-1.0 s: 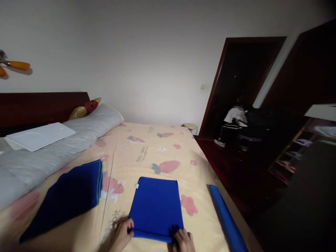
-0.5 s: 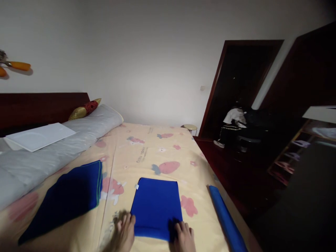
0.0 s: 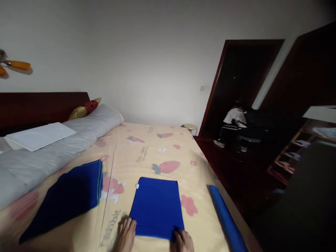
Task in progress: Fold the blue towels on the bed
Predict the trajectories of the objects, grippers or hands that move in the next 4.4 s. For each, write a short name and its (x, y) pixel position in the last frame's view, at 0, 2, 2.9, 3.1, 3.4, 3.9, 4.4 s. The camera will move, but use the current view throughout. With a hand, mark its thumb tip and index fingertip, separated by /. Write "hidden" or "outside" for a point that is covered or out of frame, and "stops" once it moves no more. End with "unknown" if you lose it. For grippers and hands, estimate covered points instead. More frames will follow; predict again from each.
left hand: (134, 228)/(139, 224) (143, 232)/(145, 225) (133, 242)/(145, 229) (134, 234)/(143, 225) (146, 229)/(151, 217) (146, 225)/(153, 214) (136, 234)/(145, 222)

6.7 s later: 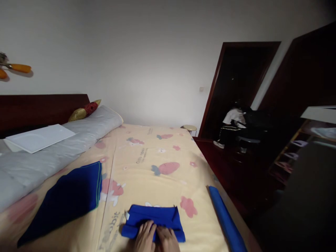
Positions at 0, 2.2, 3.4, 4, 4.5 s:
left hand: (148, 246)/(154, 226) (132, 238)/(138, 224) (128, 210)/(131, 208) (132, 239)/(144, 221) (143, 228)/(149, 212)

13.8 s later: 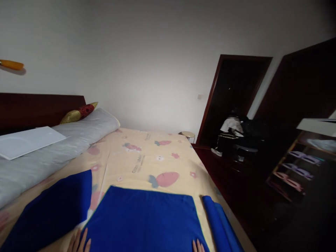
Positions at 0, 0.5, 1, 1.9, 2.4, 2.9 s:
blue towel with green trim: hidden (150, 216) (148, 211) (150, 219) (150, 218) (160, 191)

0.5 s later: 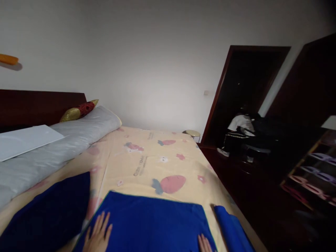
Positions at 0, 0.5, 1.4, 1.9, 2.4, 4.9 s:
blue towel with green trim: (152, 227) (150, 221) (153, 232) (152, 232) (169, 219) outside
left hand: (111, 227)/(113, 213) (133, 205)/(134, 195) (154, 200)/(156, 200) (154, 196)/(154, 196) (101, 159)/(100, 160) outside

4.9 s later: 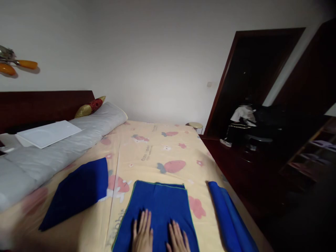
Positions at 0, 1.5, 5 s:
blue towel with green trim: (159, 218) (157, 207) (158, 214)
left hand: (148, 230)/(150, 213) (133, 181)/(134, 181) (118, 240)/(128, 231)
right hand: (162, 239)/(164, 224) (187, 189)/(186, 186) unknown

